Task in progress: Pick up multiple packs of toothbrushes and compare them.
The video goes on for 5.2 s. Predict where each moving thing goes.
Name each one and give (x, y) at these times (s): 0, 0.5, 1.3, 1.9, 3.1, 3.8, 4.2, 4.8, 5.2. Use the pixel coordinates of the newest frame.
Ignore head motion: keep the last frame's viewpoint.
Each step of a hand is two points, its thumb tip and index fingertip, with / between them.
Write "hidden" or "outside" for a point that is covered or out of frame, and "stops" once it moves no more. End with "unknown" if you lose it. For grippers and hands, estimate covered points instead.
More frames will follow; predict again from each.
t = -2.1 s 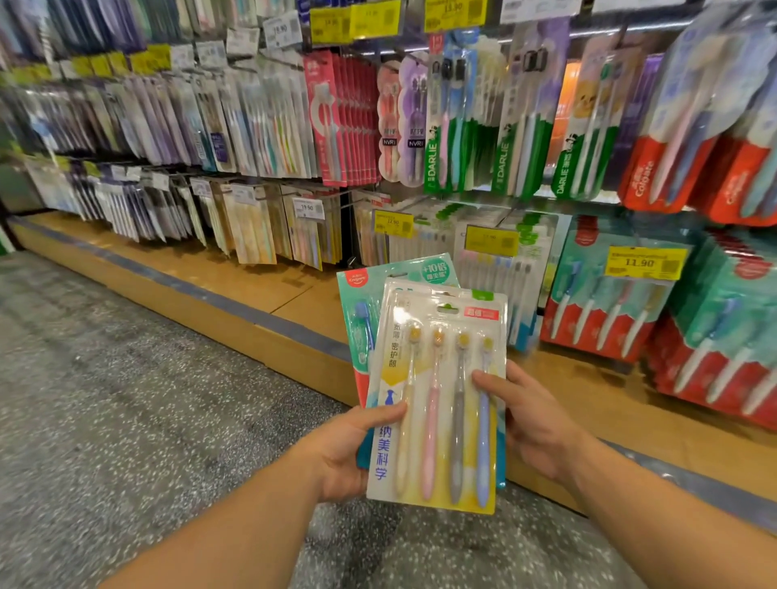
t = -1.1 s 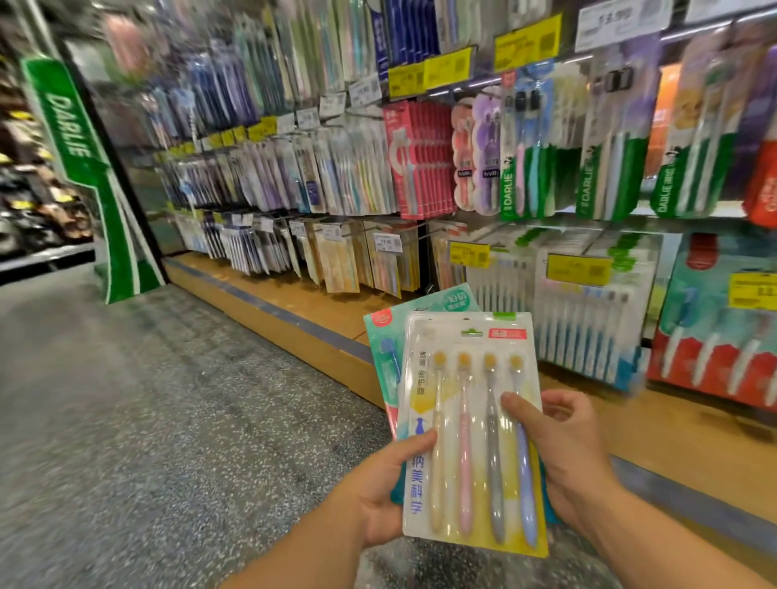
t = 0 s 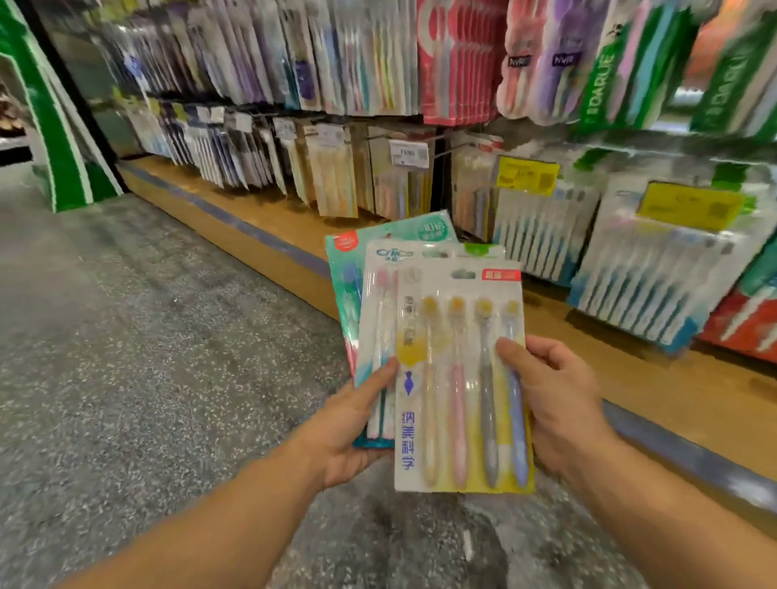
white and yellow four-toothbrush pack: (463, 379) (296, 257) (242, 233) (249, 205) (300, 221) (326, 197) (333, 193) (335, 182) (339, 181)
white and blue Cnice eight-toothbrush pack: (419, 349) (242, 241) (190, 238) (190, 203) (263, 246) stops
green and red Colgate toothbrush pack: (398, 322) (233, 218) (174, 217) (176, 184) (263, 229) (269, 217) stops
left hand: (401, 367)/(410, 372) (226, 265)/(255, 277) (190, 260)/(204, 261) (185, 222)/(193, 218) (247, 252)/(261, 249) (249, 243)/(264, 239) (244, 239)/(259, 238) (247, 245)/(256, 242) (242, 242)/(259, 250)
right hand: (496, 342)/(502, 344) (328, 212)/(329, 229) (264, 199)/(269, 215) (269, 182)/(271, 192) (323, 192)/(318, 203) (332, 151)/(352, 177) (336, 154)/(357, 174) (336, 150)/(355, 165) (346, 151)/(358, 162)

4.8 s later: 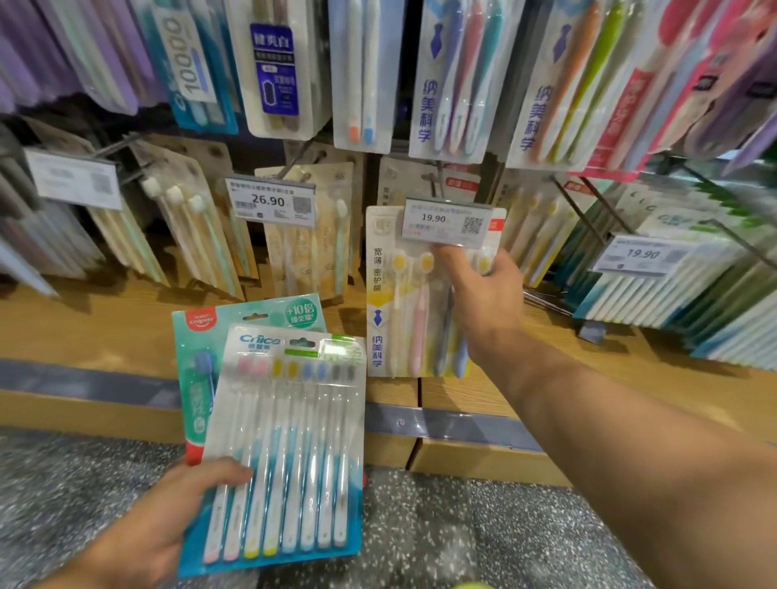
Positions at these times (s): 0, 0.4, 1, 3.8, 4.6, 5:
white and yellow four-toothbrush pack: (429, 293) (427, 285) (423, 284) (424, 229) stops
white and blue Cnice eight-toothbrush pack: (283, 444) (274, 442) (280, 434) (347, 396) (357, 473) (415, 474)
green and red Colgate toothbrush pack: (253, 398) (243, 391) (249, 381) (312, 344) (318, 428) (374, 425)
left hand: (255, 479)/(266, 456) (246, 483)/(264, 459) (251, 476)/(271, 445) (319, 436)/(325, 412) (313, 536)/(321, 488) (359, 517)/(395, 523)
right hand: (435, 237)/(446, 250) (439, 231)/(457, 244) (435, 233)/(450, 245) (464, 240)/(477, 251) (400, 422)/(398, 412) (496, 395)/(483, 383)

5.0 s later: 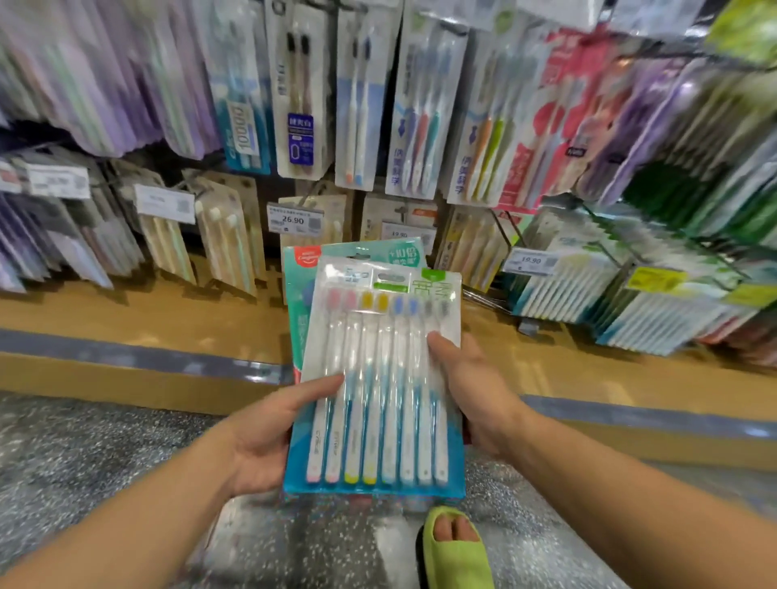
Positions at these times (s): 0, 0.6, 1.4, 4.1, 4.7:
white and blue Cnice eight-toothbrush pack: (381, 376) (564, 274) (676, 418) (614, 422) (624, 387)
green and red Colgate toothbrush pack: (358, 346) (549, 221) (621, 356) (565, 397) (554, 366)
left hand: (350, 387)/(369, 405) (514, 261)/(538, 297) (621, 406)/(612, 395) (573, 428)/(558, 428) (560, 393)/(540, 387)
right hand: (427, 333)/(424, 332) (671, 224)/(635, 225) (772, 363)/(769, 387) (640, 355)/(637, 372) (666, 326)/(660, 336)

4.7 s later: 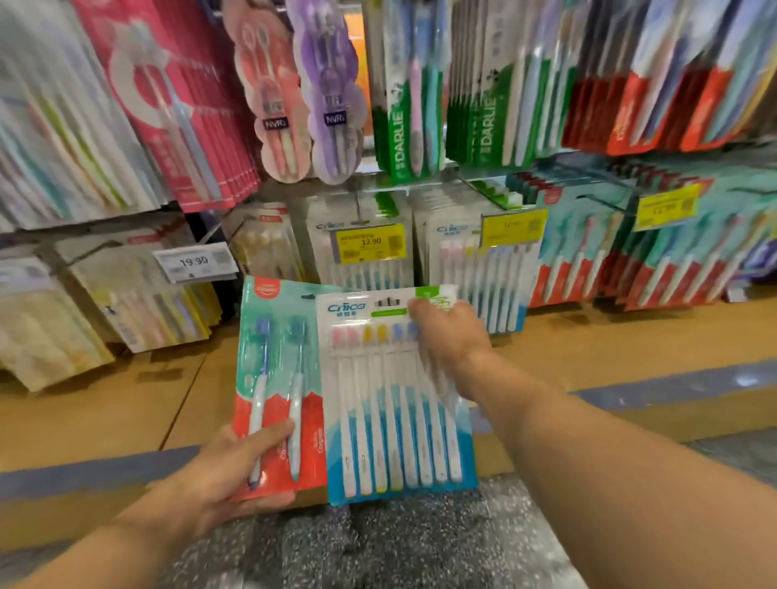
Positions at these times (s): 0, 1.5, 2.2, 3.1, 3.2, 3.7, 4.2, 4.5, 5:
white and blue Cnice eight-toothbrush pack: (395, 392) (351, 327) (351, 308) (345, 290) (343, 289) (344, 276) (342, 290) (347, 282) (347, 282)
green and red Colgate toothbrush pack: (301, 389) (276, 376) (274, 371) (265, 373) (262, 374) (224, 383) (239, 405) (293, 395) (358, 405)
left hand: (297, 425)/(293, 421) (269, 412)/(266, 403) (266, 405)/(266, 396) (257, 409)/(256, 402) (254, 408)/(253, 403) (210, 422)/(217, 420) (212, 447)/(221, 449) (262, 441)/(274, 431) (323, 394)/(342, 415)
right hand: (421, 297)/(435, 311) (360, 258)/(395, 268) (383, 254)/(400, 257) (379, 256)/(386, 246) (375, 252)/(383, 254) (341, 276)/(396, 271) (368, 343)/(389, 358) (317, 378)/(316, 397) (385, 390)/(379, 396)

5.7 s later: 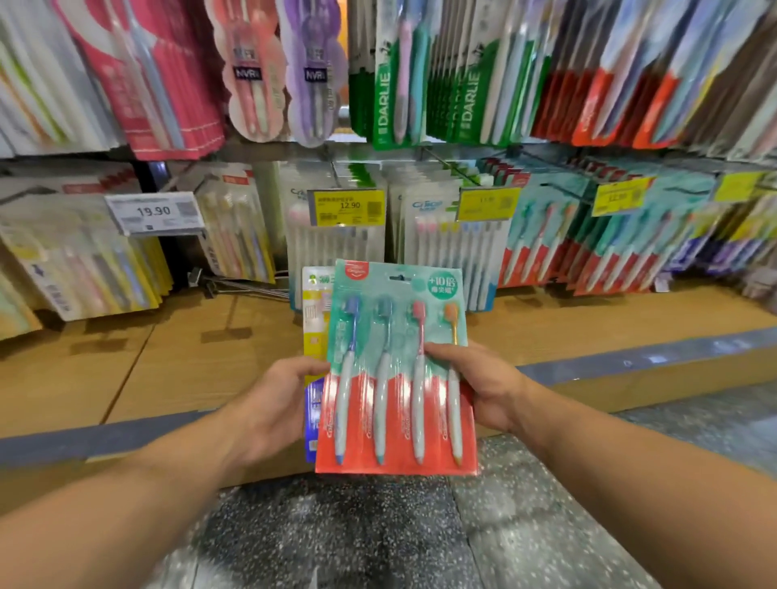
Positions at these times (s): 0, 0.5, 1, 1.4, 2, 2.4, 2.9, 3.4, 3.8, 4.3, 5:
green and red Colgate toothbrush pack: (397, 367) (402, 361) (447, 363) (439, 360) (427, 372) (427, 379) (407, 387) (333, 403) (246, 364) hidden hidden
yellow and blue three-toothbrush pack: (346, 363) (322, 359) (283, 362) (290, 358) (278, 361) (281, 368) (278, 392) (280, 401) (164, 363) hidden hidden
left hand: (329, 365)/(351, 368) (316, 381)/(324, 357) (262, 393)/(278, 368) (269, 388)/(280, 365) (259, 389)/(269, 363) (259, 398)/(269, 368) (270, 421)/(270, 402) (306, 429)/(299, 422) (179, 409)/(198, 400) unknown
right hand: (422, 354)/(412, 351) (424, 350)/(416, 347) (467, 356)/(455, 354) (461, 353)/(447, 350) (447, 361)/(436, 360) (444, 369)/(437, 364) (431, 382)/(417, 382) (364, 397)/(353, 398) (297, 351)/(290, 352) outside unknown

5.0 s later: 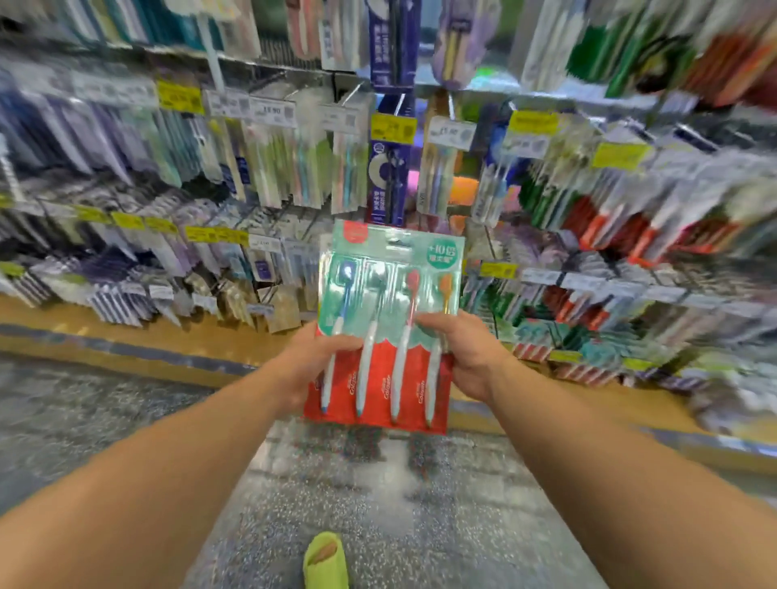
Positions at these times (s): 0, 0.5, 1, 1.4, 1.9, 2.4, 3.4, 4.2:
green and red Colgate toothbrush pack: (386, 325) (606, 428) (758, 548) outside outside outside outside outside
yellow and blue three-toothbrush pack: (362, 318) (551, 415) (703, 532) (770, 506) (746, 428) outside hidden outside
left hand: (361, 345)/(360, 332) (571, 453)/(548, 415) (739, 580)/(687, 523) outside/(746, 508) (755, 453)/(716, 433) outside outside outside
right hand: (413, 328)/(406, 324) (702, 464)/(672, 464) outside outside outside outside outside outside

